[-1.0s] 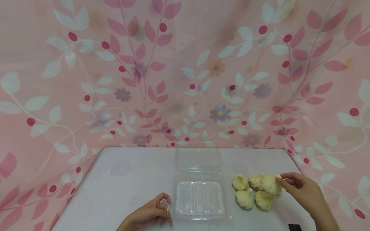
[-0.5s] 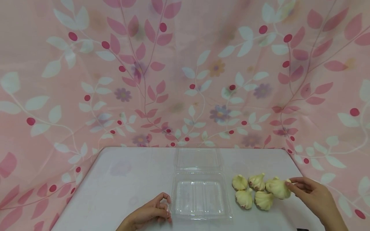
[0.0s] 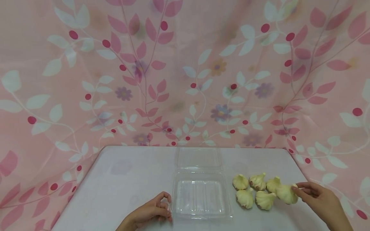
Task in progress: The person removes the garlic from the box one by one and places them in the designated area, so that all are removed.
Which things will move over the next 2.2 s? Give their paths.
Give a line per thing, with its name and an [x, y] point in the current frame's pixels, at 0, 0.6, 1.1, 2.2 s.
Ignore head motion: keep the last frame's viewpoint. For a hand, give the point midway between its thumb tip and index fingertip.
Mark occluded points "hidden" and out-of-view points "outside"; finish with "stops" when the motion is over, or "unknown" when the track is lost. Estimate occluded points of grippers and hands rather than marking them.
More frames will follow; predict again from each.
white garlic bulb: [287, 194] [287, 200] [285, 203] [281, 205]
right hand: [295, 188] [295, 194] [291, 197] [283, 197]

